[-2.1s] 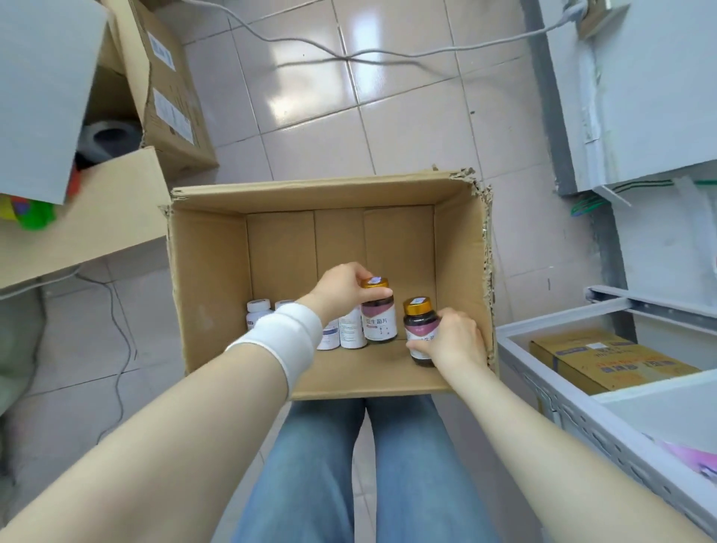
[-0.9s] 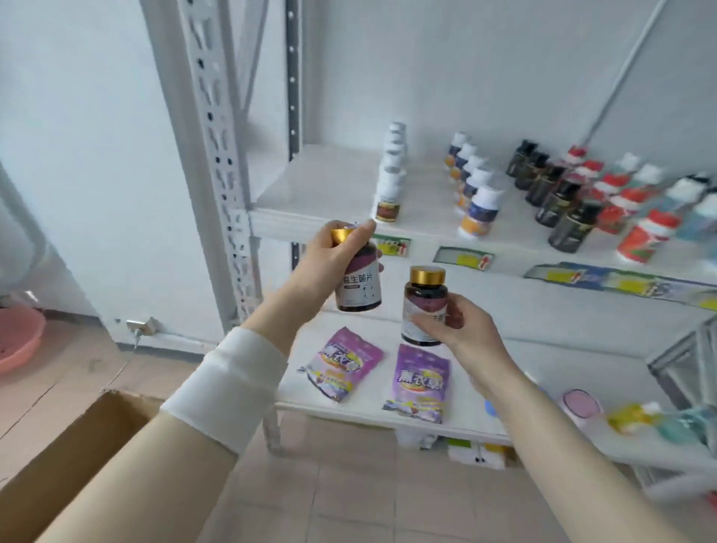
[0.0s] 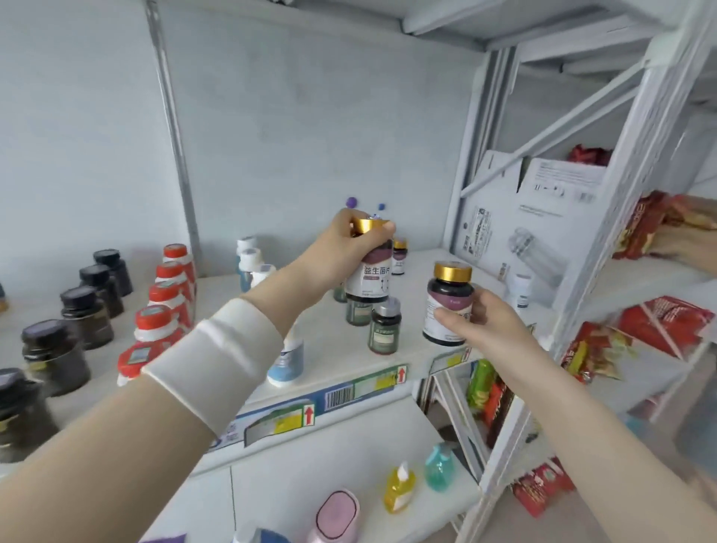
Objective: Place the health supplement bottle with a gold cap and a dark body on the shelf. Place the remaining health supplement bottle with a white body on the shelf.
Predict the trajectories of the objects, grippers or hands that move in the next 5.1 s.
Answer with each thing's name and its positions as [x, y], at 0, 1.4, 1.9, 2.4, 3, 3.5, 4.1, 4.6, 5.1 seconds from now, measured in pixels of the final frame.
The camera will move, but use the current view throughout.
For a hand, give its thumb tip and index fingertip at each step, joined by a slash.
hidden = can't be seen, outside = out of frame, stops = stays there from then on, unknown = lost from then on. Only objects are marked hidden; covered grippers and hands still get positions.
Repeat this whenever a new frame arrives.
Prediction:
dark bottle with gold cap: [370, 261] [410, 268] stops
dark bottle with gold cap: [449, 302] [431, 282] stops
left hand: [389, 223]/[378, 226] [422, 260]/[406, 255] [427, 245]/[409, 236] [394, 264]/[379, 238] unknown
right hand: [433, 310]/[439, 290] [422, 295]/[423, 277] [436, 271]/[433, 256] [432, 283]/[424, 259] outside unknown

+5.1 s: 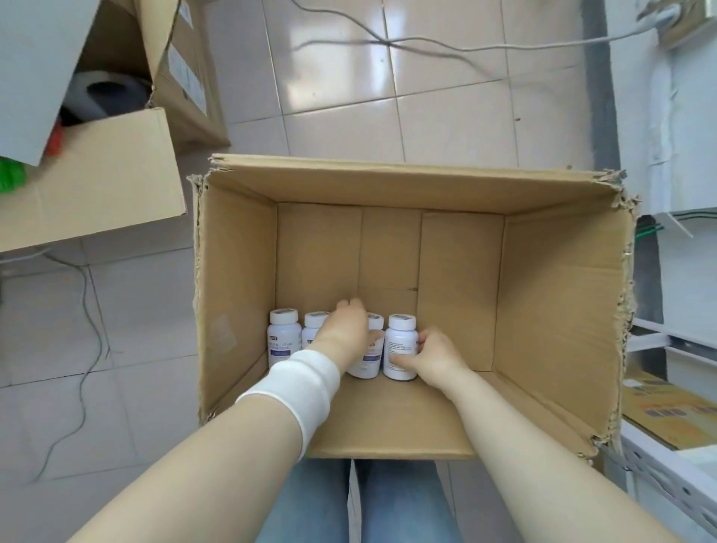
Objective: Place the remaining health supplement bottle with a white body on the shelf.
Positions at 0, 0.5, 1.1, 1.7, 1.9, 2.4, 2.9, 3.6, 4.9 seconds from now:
white supplement bottle: [367, 347] [398, 361] hidden hidden hidden hidden hidden hidden hidden
white supplement bottle: [401, 347] [504, 376] hidden hidden hidden hidden hidden hidden hidden
left hand: [381, 327]/[357, 305] [403, 341]/[390, 319] unknown
right hand: [389, 358]/[411, 345] [471, 393]/[504, 366] unknown

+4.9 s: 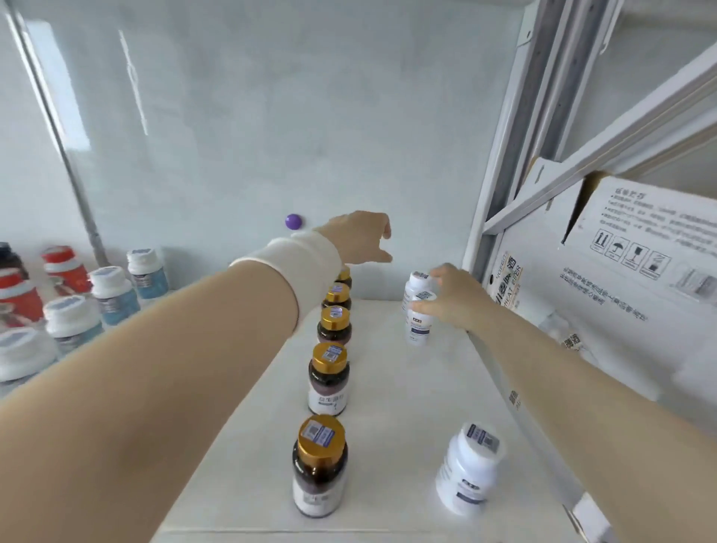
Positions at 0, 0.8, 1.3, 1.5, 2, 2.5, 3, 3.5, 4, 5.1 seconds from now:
right hand: [406, 303]/[427, 275] outside unknown

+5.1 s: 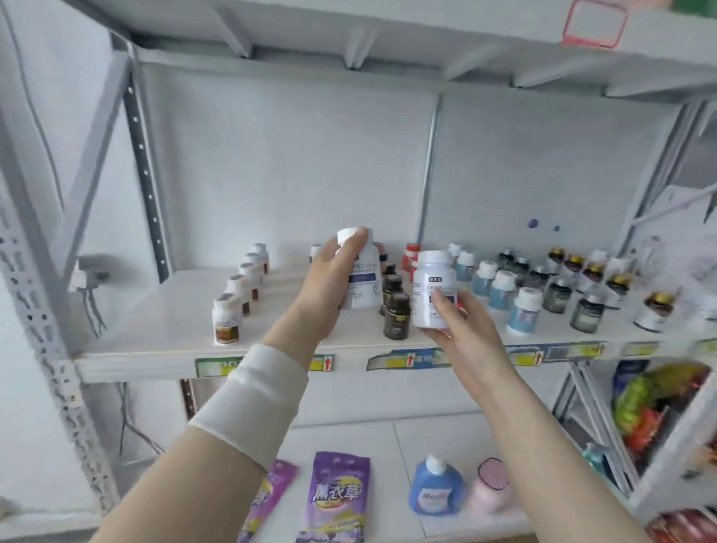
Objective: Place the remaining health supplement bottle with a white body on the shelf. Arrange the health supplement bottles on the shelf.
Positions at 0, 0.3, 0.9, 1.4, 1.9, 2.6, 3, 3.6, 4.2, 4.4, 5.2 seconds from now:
white supplement bottle: [360, 268] [494, 236] [633, 231] [680, 241] [637, 271] [639, 280] stops
white supplement bottle: [434, 289] [545, 270] [677, 258] outside [667, 288] [661, 294] [656, 295] [659, 292] stops
left hand: [363, 231]/[373, 239] [501, 206]/[508, 215] [646, 210]/[650, 219] [695, 225]/[688, 232] [652, 264]/[632, 259] [652, 276]/[635, 273] [651, 278]/[630, 276] [644, 278]/[635, 272] [648, 265]/[631, 253] [626, 258]/[619, 248] [598, 273]/[578, 264]
right hand: [433, 294]/[426, 284] [544, 274]/[534, 268] [679, 259]/[660, 257] outside/[716, 254] [661, 295]/[664, 284] [657, 303]/[658, 290] [654, 303]/[655, 291] [659, 304]/[660, 289] [676, 270]/[665, 262] [663, 262]/[650, 248] [617, 300]/[604, 284]

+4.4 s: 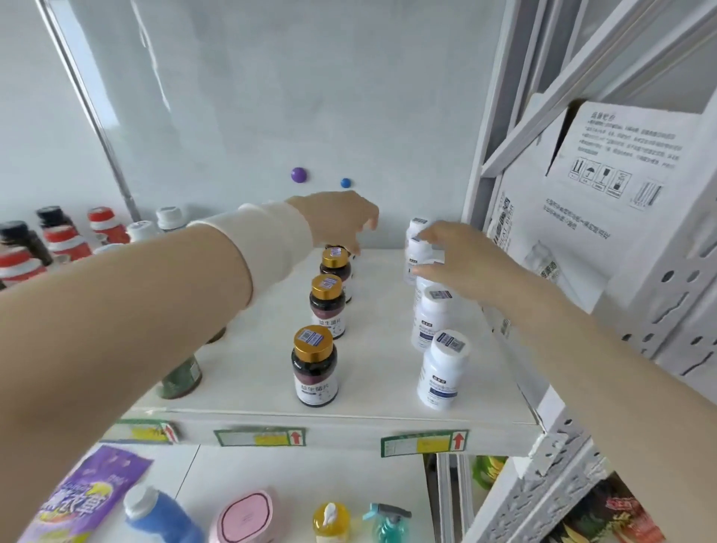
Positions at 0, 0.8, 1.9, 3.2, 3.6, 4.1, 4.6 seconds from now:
dark bottle with gold cap: [327, 307] [327, 307] [327, 308] [312, 304] stops
green bottle with silver cap: hidden hidden hidden [232, 274] [217, 275] stops
left hand: [362, 248]/[371, 228] [342, 271]/[339, 250] [345, 277]/[340, 264] [242, 275]/[249, 258] [229, 274]/[228, 262] [224, 275]/[238, 251] [118, 234]/[142, 215]
right hand: [408, 263]/[415, 230] [331, 328]/[353, 290] [319, 322]/[342, 291] [200, 327]/[218, 295] [205, 332]/[212, 303] [204, 329]/[219, 293] [157, 257]/[170, 226]

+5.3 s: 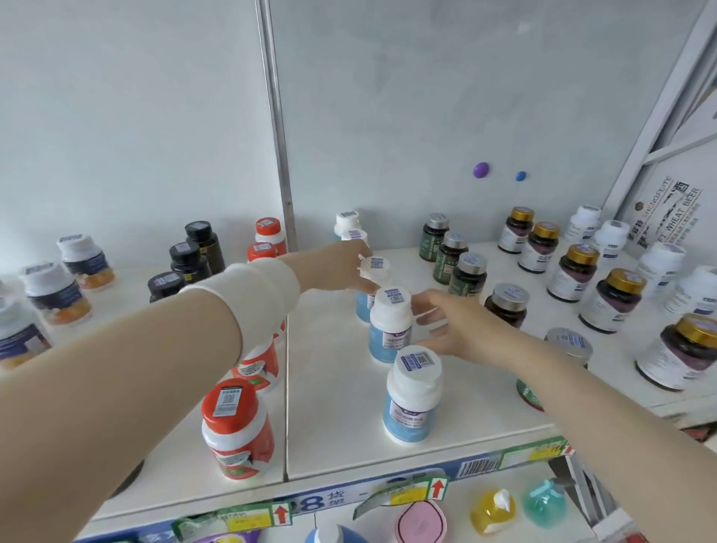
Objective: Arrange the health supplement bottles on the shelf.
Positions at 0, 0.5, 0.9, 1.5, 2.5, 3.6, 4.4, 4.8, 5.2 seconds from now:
red and white bottle with red cap: [258, 365] [258, 365] [258, 365] [258, 365] [247, 349] [240, 346] stops
black bottle with black cap: [167, 288] [167, 288] [167, 288] [167, 288] [167, 288] [167, 288] [167, 288] [172, 302] [173, 304]
left hand: [380, 289]/[371, 257] [379, 285]/[372, 265] [378, 285]/[369, 264] [258, 266]/[266, 235] [273, 302]/[274, 282] [247, 285]/[254, 248] [150, 289]/[162, 253] [179, 292]/[191, 275] [183, 290]/[192, 280]
right hand: [400, 346]/[396, 301] [389, 346]/[391, 321] [384, 349]/[389, 319] [338, 276]/[335, 225] [242, 358]/[254, 318] [240, 324]/[267, 282] [109, 359]/[159, 299] [111, 360]/[148, 322] [119, 361]/[147, 324]

